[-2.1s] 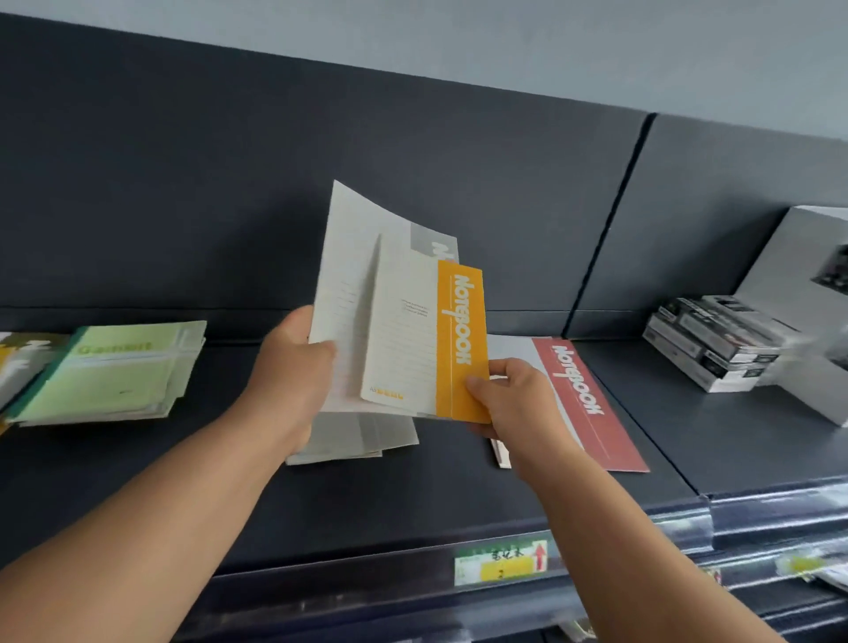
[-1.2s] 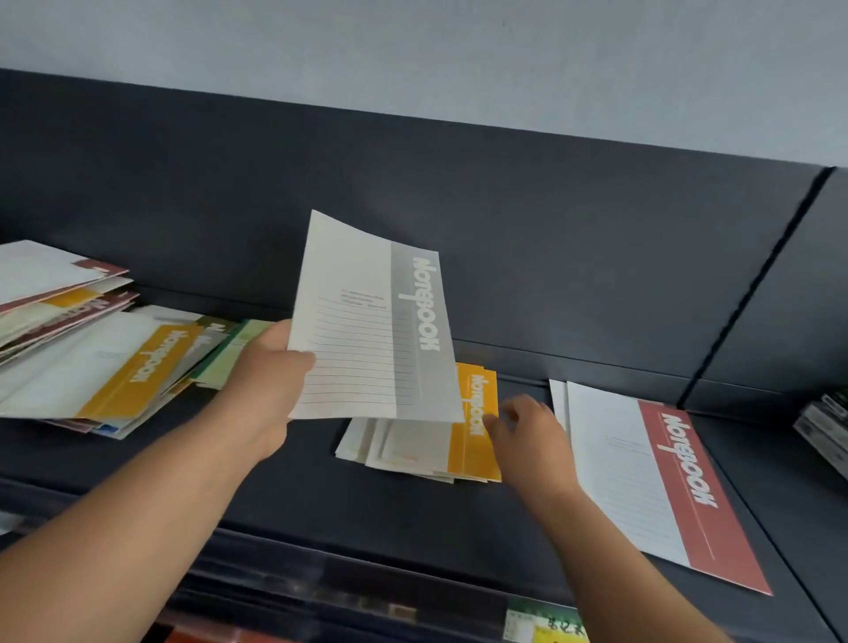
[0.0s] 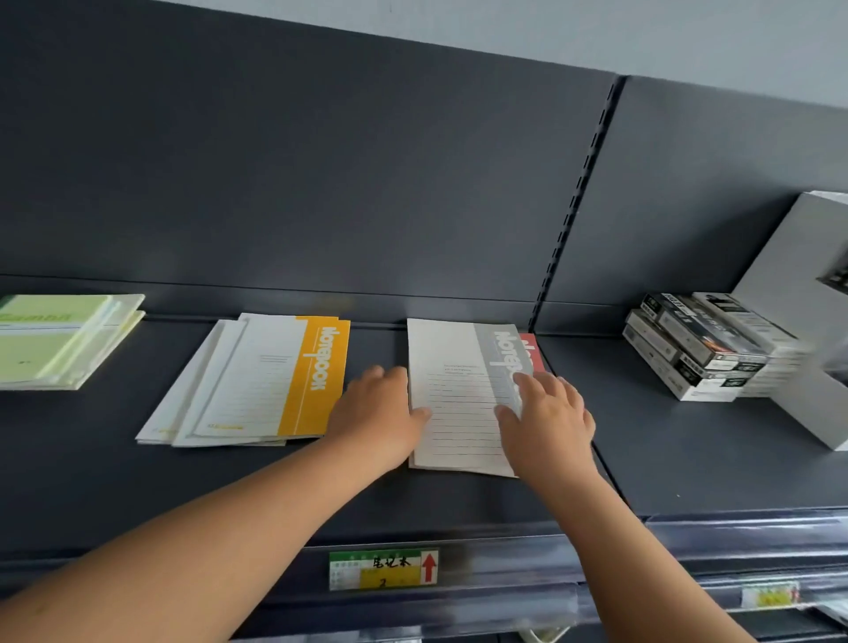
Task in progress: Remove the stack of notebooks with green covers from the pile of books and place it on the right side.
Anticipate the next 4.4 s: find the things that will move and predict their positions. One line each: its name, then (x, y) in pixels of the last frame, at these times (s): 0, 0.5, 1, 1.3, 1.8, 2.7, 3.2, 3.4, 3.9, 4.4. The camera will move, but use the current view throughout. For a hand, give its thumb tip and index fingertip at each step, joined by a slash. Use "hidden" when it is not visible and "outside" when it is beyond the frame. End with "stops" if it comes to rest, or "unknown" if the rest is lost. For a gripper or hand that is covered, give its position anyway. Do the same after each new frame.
large white notebook with gray band: (468, 395) (494, 387) stops
bunch of small notebooks with yellow-banded top cover: outside outside outside outside outside outside outside outside (222, 356) (238, 374)
left hand: (431, 398)/(408, 369) (133, 403)/(109, 337) outside outside outside outside outside outside (154, 369)/(137, 388) (140, 367)/(142, 334)
right hand: (503, 401)/(517, 368) (247, 399)/(274, 344) outside outside outside outside outside outside (281, 370)/(288, 361) (252, 366)/(283, 339)

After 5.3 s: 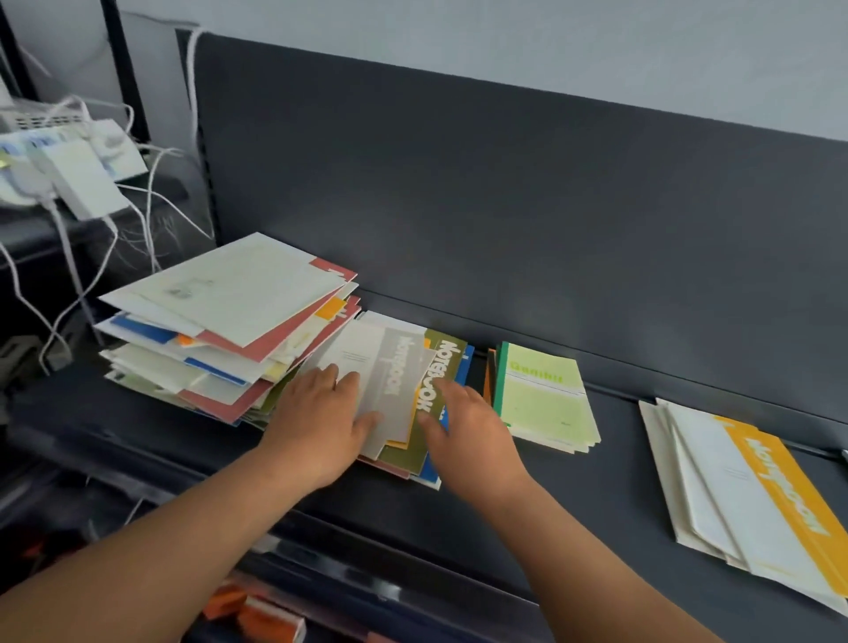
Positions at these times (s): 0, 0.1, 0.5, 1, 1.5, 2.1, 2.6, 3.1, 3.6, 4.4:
bunch of small notebooks with gray-banded top cover: (371, 374) (371, 374) (370, 370) (379, 371) (474, 327) (692, 402) (833, 479) (820, 501) (766, 489) (763, 489)
left hand: (383, 403)/(358, 370) (378, 410)/(353, 382) (369, 400)/(355, 378) (367, 391)/(359, 373) (407, 342)/(422, 350) (637, 419)/(630, 399) (778, 474)/(782, 457) (743, 484)/(695, 457) (767, 502)/(688, 432) (512, 411)/(481, 340)
right hand: (419, 408)/(431, 373) (413, 408)/(423, 377) (402, 394)/(406, 399) (402, 394)/(396, 383) (525, 374)/(509, 356) (757, 462)/(761, 450) outside outside (814, 525)/(813, 494) (551, 417)/(565, 372)

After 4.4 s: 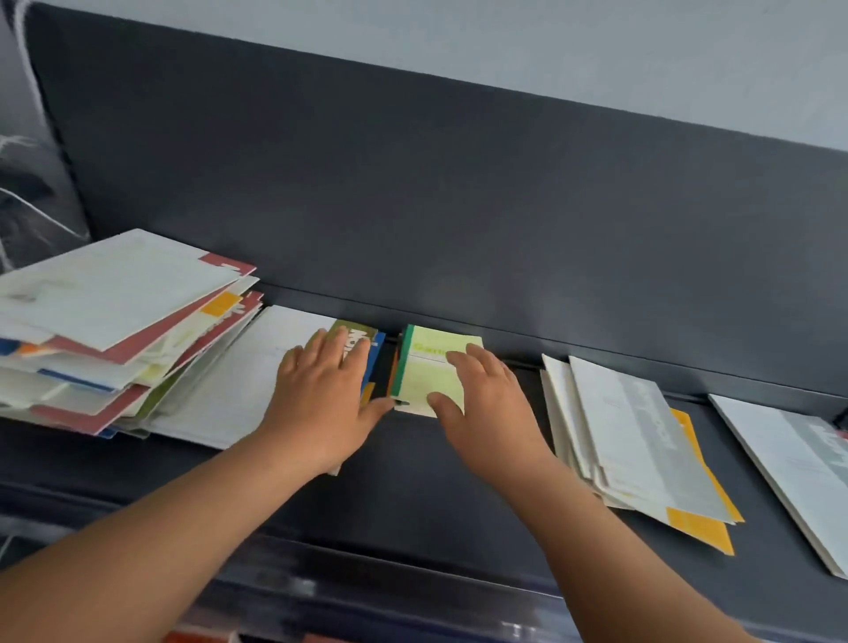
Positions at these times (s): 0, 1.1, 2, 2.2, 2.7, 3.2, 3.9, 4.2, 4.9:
white notebook with olive green band: (265, 374) (265, 374) (292, 366) (320, 339) (415, 332) (621, 385) outside outside outside
notebooks with red and blue bands: (347, 394) (347, 394) (368, 348) (400, 322) (529, 337) (698, 389) (729, 502) (691, 415) (726, 407)
left hand: (395, 387)/(365, 321) (269, 439)/(268, 378) (256, 404)/(279, 398) (248, 364)/(251, 331) (337, 338)/(352, 355) (581, 403)/(581, 389) (805, 462)/(813, 434) (803, 452)/(812, 428) (804, 447)/(804, 420)
right hand: (431, 389)/(448, 345) (288, 394)/(323, 369) (312, 401)/(309, 379) (333, 384)/(327, 355) (454, 407)/(446, 360) (720, 471)/(715, 436) outside outside outside

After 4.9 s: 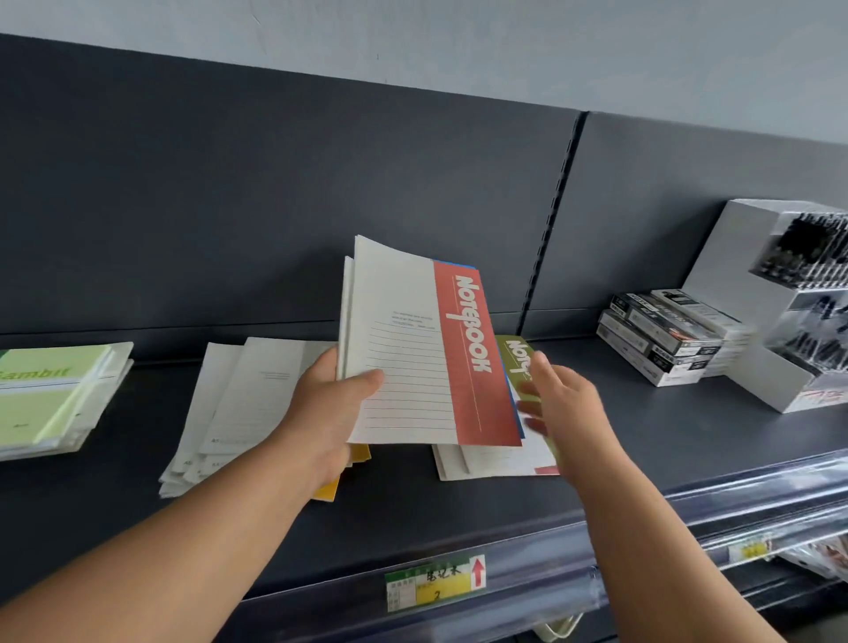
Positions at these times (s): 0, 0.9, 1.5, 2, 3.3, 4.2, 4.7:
notebooks with red and blue bands: (424, 347) (525, 403) (513, 381) stops
small white notebook with yellow band: hidden (383, 345) (291, 390) (270, 403) stops
left hand: (382, 373)/(382, 347) (351, 363)/(359, 340) (242, 393)/(236, 367) (167, 438)/(134, 381) outside outside outside
right hand: (528, 358)/(518, 385) (575, 410)/(587, 404) (341, 410)/(358, 372) (235, 451)/(261, 399) outside outside outside

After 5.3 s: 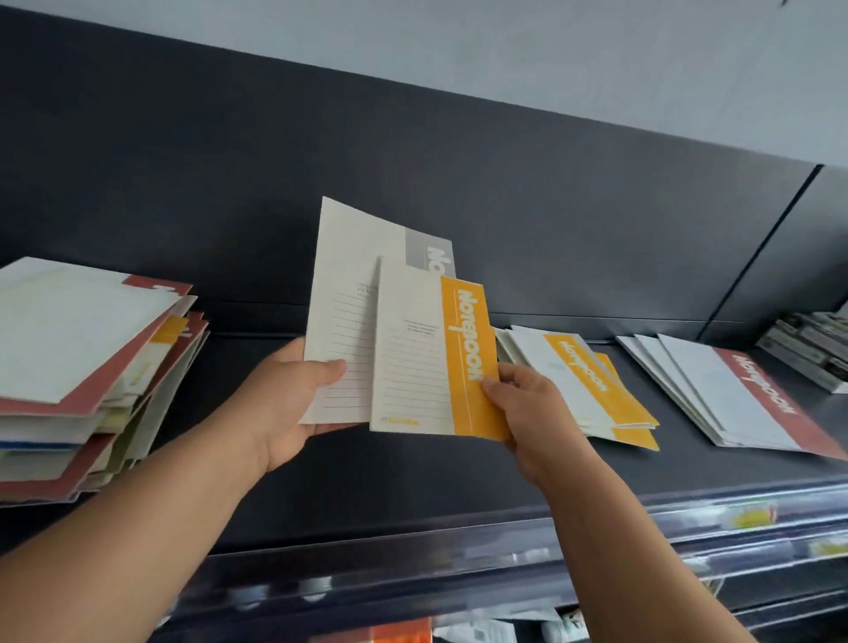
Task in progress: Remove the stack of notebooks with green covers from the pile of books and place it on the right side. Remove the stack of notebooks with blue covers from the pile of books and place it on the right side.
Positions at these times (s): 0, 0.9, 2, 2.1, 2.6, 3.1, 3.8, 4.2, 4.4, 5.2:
pair of small notebooks with yellow bands: (437, 355) (577, 352) (572, 373) stops
large white notebook with gray band: (360, 305) (516, 312) (535, 322) (554, 325) (731, 360) (780, 392) (697, 379) stops
left hand: (348, 368)/(358, 342) (507, 350)/(507, 324) (499, 353)/(504, 324) (515, 355)/(519, 328) (682, 369)/(681, 359) (743, 415)/(710, 391) (650, 380)/(614, 339) (492, 417)/(438, 367) (377, 455)/(308, 395) (17, 427)/outside
right hand: (482, 373)/(476, 366) (624, 353)/(606, 367) (621, 413)/(618, 437) (632, 408)/(631, 435) (772, 405)/(754, 396) (821, 421)/(821, 421) (682, 375)/(671, 345) (545, 397)/(531, 358) (450, 424)/(442, 379) (183, 388)/(204, 356)

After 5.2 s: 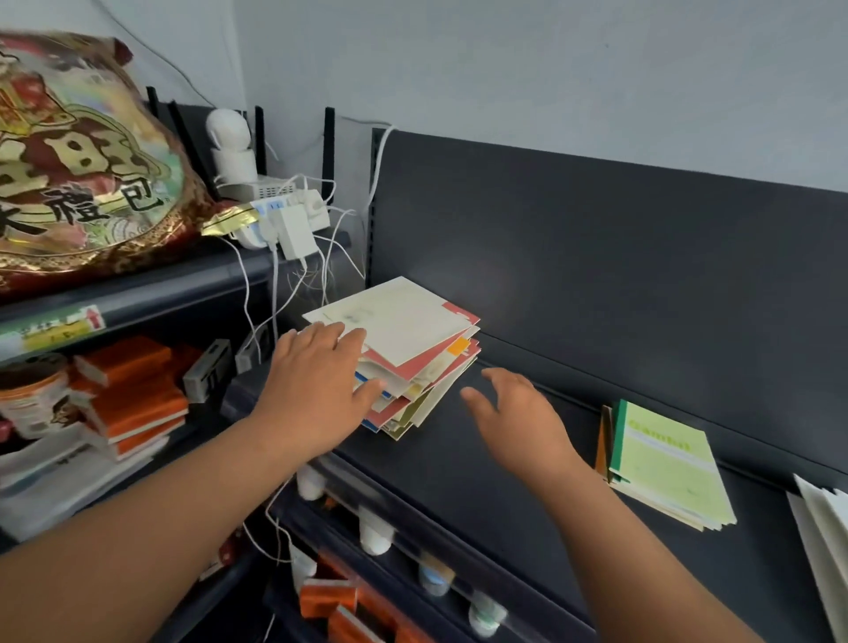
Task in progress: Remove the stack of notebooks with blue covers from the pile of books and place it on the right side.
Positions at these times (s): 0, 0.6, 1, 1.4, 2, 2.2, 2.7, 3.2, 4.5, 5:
small cream notebook with barcode on back: (398, 321) (398, 321) (417, 336) (435, 354) (445, 364) (459, 360) (516, 355) (757, 510) outside outside
bunch of large notebooks with red-banded top cover: (404, 357) (404, 357) (396, 362) (404, 344) (411, 342) (425, 338) (478, 325) (724, 473) outside outside
left hand: (386, 369)/(364, 319) (367, 314)/(346, 296) (377, 316)/(363, 306) (390, 327)/(386, 315) (389, 324)/(388, 299) (389, 321)/(386, 306) (446, 291)/(439, 290) (654, 487)/(678, 467) (823, 454)/(835, 430) outside
right hand: (465, 386)/(481, 371) (437, 340)/(441, 350) (431, 337)/(438, 353) (445, 364)/(456, 364) (442, 377)/(455, 368) (459, 377)/(473, 360) (511, 382)/(522, 360) (812, 557)/outside outside outside

